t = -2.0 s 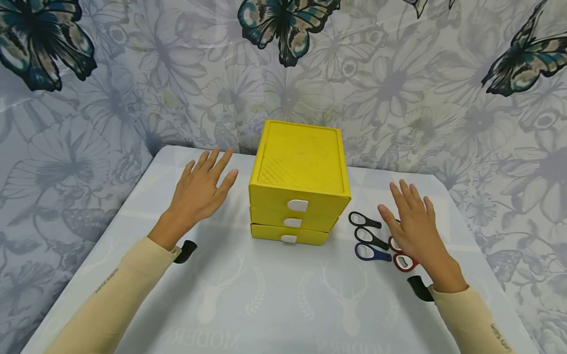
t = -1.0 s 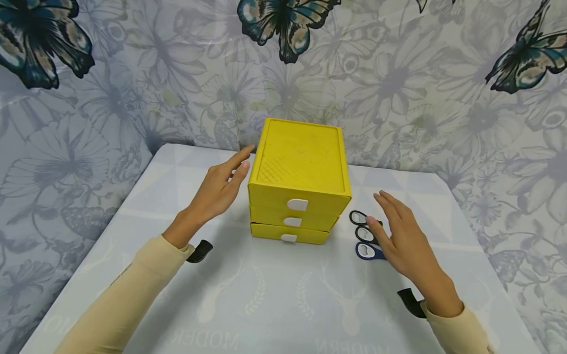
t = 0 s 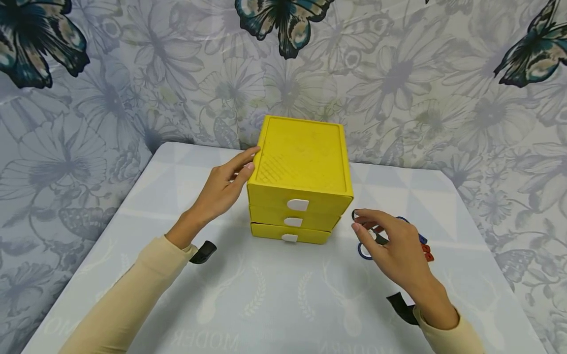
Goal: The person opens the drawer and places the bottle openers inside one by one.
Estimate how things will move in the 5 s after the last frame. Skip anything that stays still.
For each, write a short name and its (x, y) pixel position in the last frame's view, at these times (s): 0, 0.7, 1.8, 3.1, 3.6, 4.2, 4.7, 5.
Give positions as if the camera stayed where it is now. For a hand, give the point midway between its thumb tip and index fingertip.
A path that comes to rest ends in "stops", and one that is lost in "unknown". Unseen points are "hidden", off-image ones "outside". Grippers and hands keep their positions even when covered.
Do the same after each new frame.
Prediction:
yellow plastic drawer with white handle: (299, 200) (299, 200) (298, 200) (297, 217) (295, 227) (295, 234) stops
right hand: (356, 223) (323, 221) (306, 210) (304, 248) (302, 268) (304, 280) (319, 288) (337, 289)

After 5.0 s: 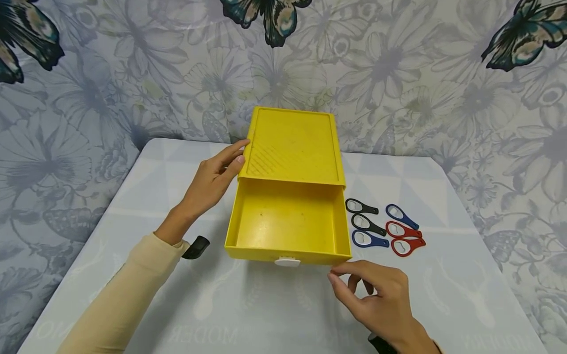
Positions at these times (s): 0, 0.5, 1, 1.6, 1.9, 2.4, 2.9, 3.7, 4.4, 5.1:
blue bottle opener: (401, 215) (401, 215) (401, 215) (401, 215) (401, 215) (401, 215) (401, 212) (398, 210) (396, 205) (391, 191)
right hand: (331, 280) (349, 269) (372, 246) (390, 233) (395, 224) (399, 216) (396, 214) (393, 213) (391, 207) (387, 194)

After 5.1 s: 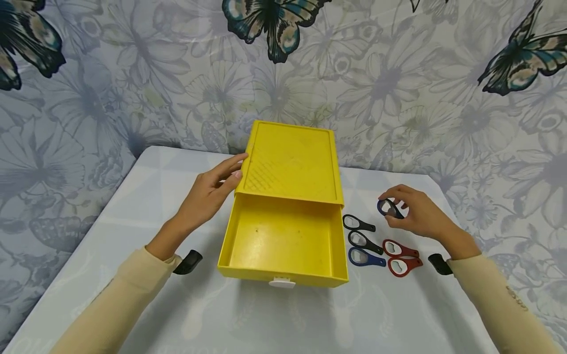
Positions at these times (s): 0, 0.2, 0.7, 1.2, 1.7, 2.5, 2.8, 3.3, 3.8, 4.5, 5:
blue bottle opener: (391, 209) (389, 206) (384, 203) (377, 201) (372, 199) (345, 206) (327, 211) (297, 221) (277, 233) (256, 238) (261, 236)
right hand: (385, 211) (384, 207) (378, 204) (370, 203) (364, 202) (335, 210) (317, 216) (283, 229) (262, 241) (243, 237) (265, 227)

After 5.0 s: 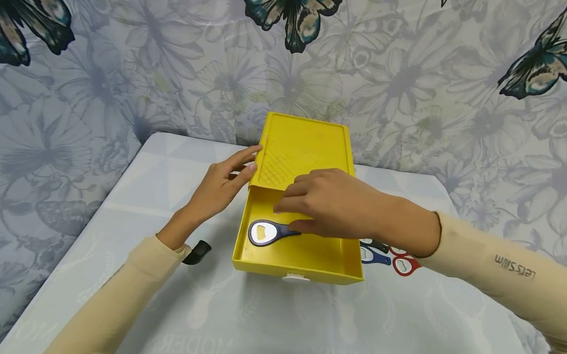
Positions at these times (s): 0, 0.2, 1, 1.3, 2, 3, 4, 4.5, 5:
right hand: (283, 224) (295, 219) (333, 212) (345, 211) (381, 220) (399, 237) (413, 248) (410, 251) (408, 248)

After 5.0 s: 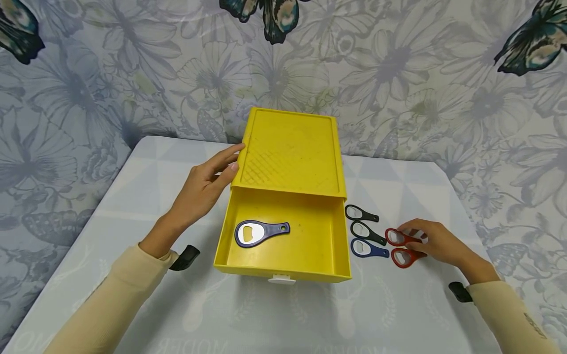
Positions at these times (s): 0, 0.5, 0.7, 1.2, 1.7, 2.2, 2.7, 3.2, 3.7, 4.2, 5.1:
red bottle opener: (402, 238) (402, 237) (403, 238) (400, 237) (401, 232) (398, 227) (393, 222) (384, 217) (373, 209) (348, 214) (302, 239)
right hand: (405, 241) (402, 241) (400, 241) (399, 240) (401, 235) (397, 229) (391, 225) (386, 220) (374, 215) (349, 221) (300, 243)

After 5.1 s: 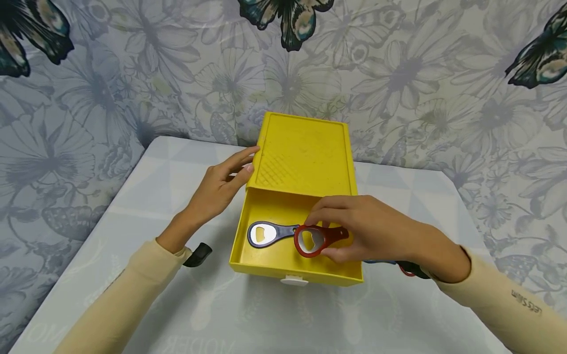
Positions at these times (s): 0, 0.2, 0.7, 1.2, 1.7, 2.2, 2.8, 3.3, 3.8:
yellow plastic drawer with white handle: (296, 238) (296, 238) (296, 238) (296, 238) (296, 238) (296, 238) (296, 238) (305, 232) (303, 228)
red bottle opener: (319, 239) (316, 244) (307, 239) (307, 237) (313, 234) stops
right hand: (315, 243) (311, 249) (301, 246) (312, 242) (330, 268) (334, 304) (316, 310) (315, 287) (313, 271)

